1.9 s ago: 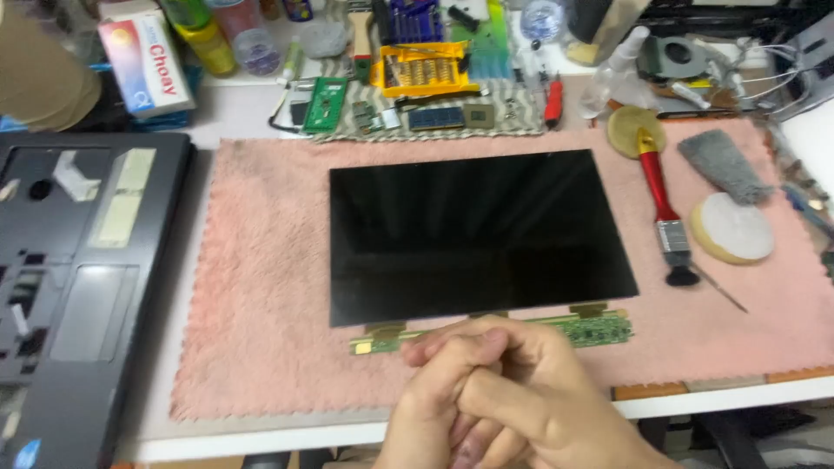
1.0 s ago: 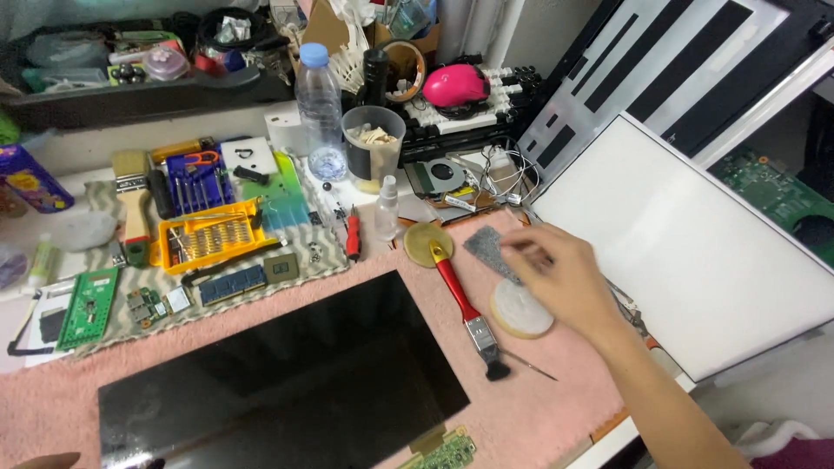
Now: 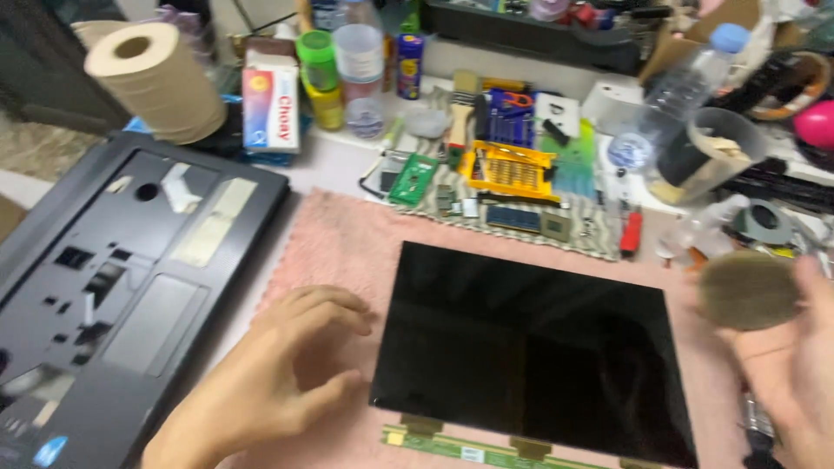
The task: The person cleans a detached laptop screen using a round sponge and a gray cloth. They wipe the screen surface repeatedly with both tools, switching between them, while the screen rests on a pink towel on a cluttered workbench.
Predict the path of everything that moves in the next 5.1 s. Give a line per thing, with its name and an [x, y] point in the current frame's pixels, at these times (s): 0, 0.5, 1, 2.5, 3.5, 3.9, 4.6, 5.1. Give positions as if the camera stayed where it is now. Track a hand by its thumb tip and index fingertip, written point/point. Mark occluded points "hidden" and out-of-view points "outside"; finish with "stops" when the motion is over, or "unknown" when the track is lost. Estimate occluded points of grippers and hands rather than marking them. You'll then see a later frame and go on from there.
round tan sponge: [748, 290] [410, 245] [408, 260] [425, 413] [497, 401] [518, 300] [558, 295] [607, 296]
left hand: [358, 379]/[371, 341] [355, 410]/[364, 356] [359, 405]/[363, 330] [353, 399]/[373, 315] [435, 430]/[456, 339] [459, 428]/[480, 349] [391, 328]/[416, 311] [370, 309]/[389, 290]
right hand: [786, 266]/[746, 263] [426, 265]/[403, 236] [433, 297]/[393, 254] [461, 456]/[408, 394] [519, 435]/[477, 394] [532, 339]/[497, 293] [580, 336]/[542, 288] [637, 343]/[593, 289]

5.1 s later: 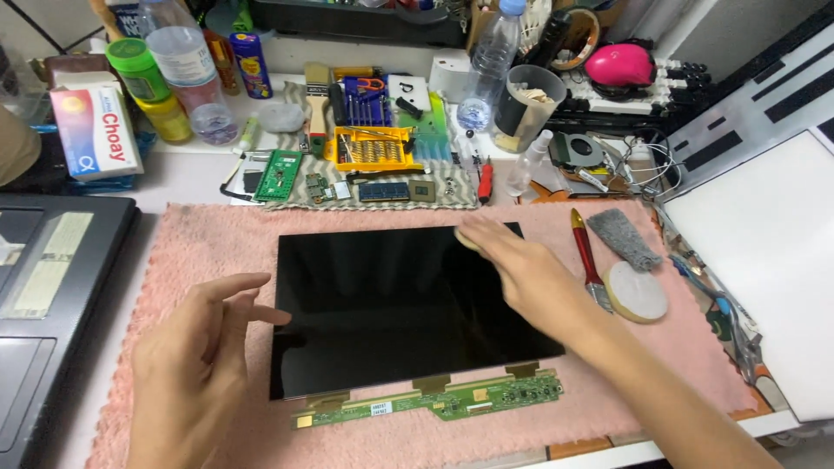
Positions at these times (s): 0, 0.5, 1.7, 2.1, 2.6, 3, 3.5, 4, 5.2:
round tan sponge: [472, 237] [513, 366] [283, 369] [535, 338] [340, 331] [436, 318] [330, 295] [502, 279] [318, 252]
left hand: [243, 303]/[260, 280] [252, 301]/[240, 260] [234, 329]/[241, 287] [208, 295]/[236, 272] [269, 301]/[292, 276] [219, 303]/[220, 282] [162, 326]/[198, 282] [204, 325]/[217, 275] [241, 319]/[236, 270]
right hand: [504, 269]/[459, 234] [539, 382]/[492, 351] [317, 394]/[263, 379] [575, 397]/[515, 343] [390, 362]/[327, 340] [486, 359]/[412, 327] [387, 331]/[314, 300] [501, 311]/[479, 278] [382, 288]/[309, 252]

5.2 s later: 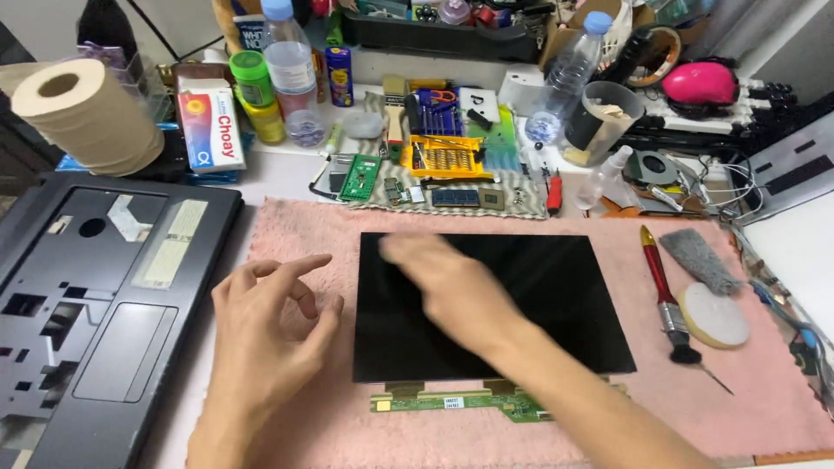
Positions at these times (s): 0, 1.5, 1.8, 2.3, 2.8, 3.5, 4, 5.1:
round tan sponge: [397, 250] [549, 233] [599, 403] [509, 297] [452, 250] [406, 338] [367, 295] [452, 296]
left hand: [336, 304]/[333, 260] [336, 385]/[344, 301] [343, 385]/[346, 299] [352, 386]/[359, 302] [353, 386]/[353, 301] [350, 386]/[339, 303] [344, 410]/[326, 300] [358, 393]/[363, 323]
right hand: [453, 289]/[391, 250] [566, 262]/[537, 231] [623, 428]/[569, 372] [524, 328]/[488, 297] [476, 276]/[440, 250] [435, 371]/[391, 352] [390, 330]/[347, 310] [458, 287]/[445, 283]

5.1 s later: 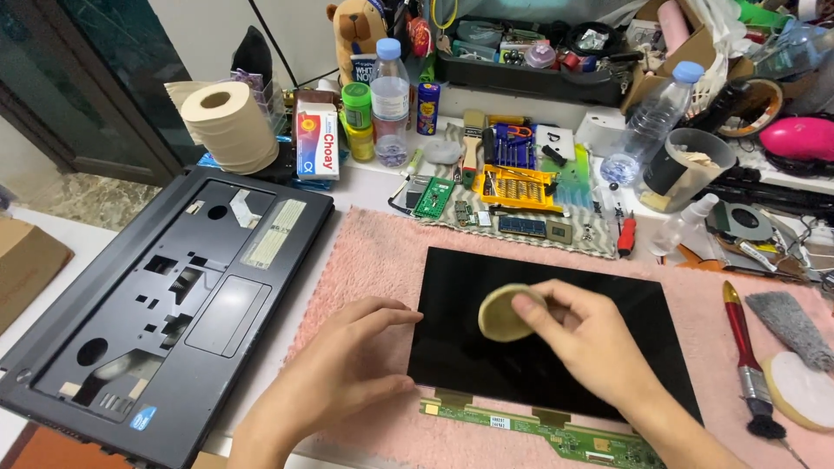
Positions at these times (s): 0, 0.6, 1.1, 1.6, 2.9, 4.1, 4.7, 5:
round tan sponge: [508, 313] [442, 241] [436, 266] [433, 412] [448, 282] [437, 265] hidden hidden
left hand: [411, 385]/[424, 323] [410, 391]/[423, 301] [413, 387]/[417, 288] [414, 407]/[408, 296] [447, 248]/[446, 236] [416, 379]/[421, 343] [415, 379]/[417, 323] [414, 380]/[414, 316]
right hand: [516, 305]/[503, 300] [456, 258]/[440, 231] [473, 297]/[427, 261] [457, 417]/[425, 393] [459, 246]/[445, 235] [435, 291]/[421, 256] [431, 314]/[422, 271] [431, 343]/[420, 296]

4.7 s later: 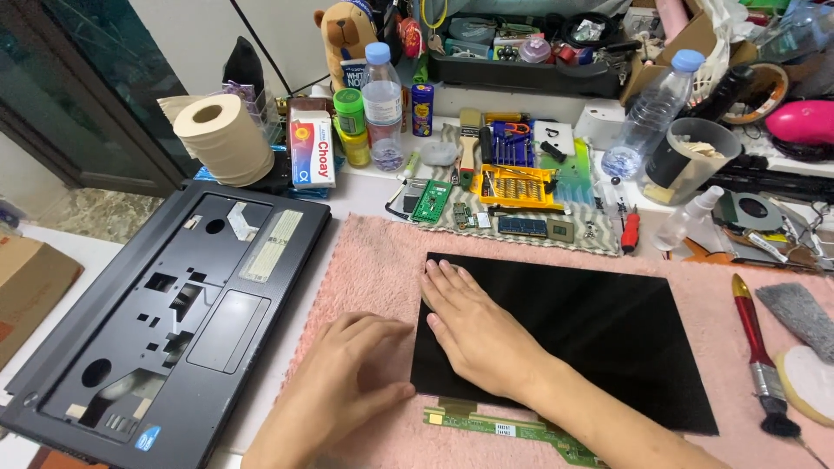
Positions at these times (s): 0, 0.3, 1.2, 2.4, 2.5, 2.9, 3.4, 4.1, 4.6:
round tan sponge: hidden hidden [435, 382] [452, 272] [451, 282] [455, 372] [486, 296] [489, 325] [517, 307]
left hand: [413, 391]/[414, 334] [413, 393]/[410, 327] [412, 394]/[410, 323] [443, 402]/[434, 308] [443, 403]/[434, 307] [444, 403]/[434, 307] [464, 403]/[446, 309] [472, 398]/[459, 309] [482, 397]/[466, 309]
right hand: [429, 322]/[419, 278] [429, 353]/[417, 305] [427, 422]/[410, 369] [445, 297]/[429, 267] [447, 307]/[430, 276] [456, 405]/[431, 357] [481, 320]/[469, 276] [485, 361]/[467, 318] [516, 330]/[505, 285]

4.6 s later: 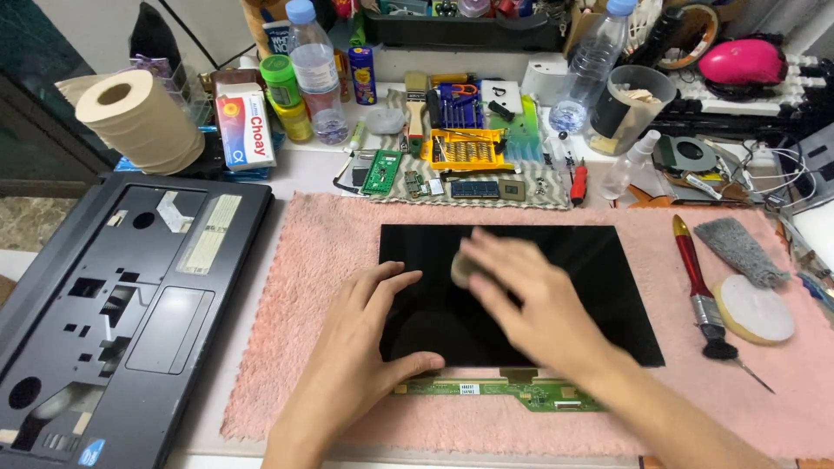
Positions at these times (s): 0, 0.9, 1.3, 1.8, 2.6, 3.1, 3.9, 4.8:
round tan sponge: [470, 268] [498, 336] [516, 226] [526, 269] [566, 257] [607, 233] [599, 298] [376, 336]
left hand: [443, 360]/[419, 276] [456, 364]/[444, 280] [489, 367]/[485, 286] [491, 366]/[491, 285] [534, 368]/[538, 283] [530, 368]/[534, 284] [387, 299]/[389, 295] [331, 315]/[331, 311]
right hand: [471, 291]/[458, 247] [518, 359]/[485, 322] [537, 244]/[517, 223] [566, 312]/[505, 279] [581, 297]/[548, 264] [633, 268]/[612, 234] [634, 306]/[607, 291] [380, 374]/[355, 344]

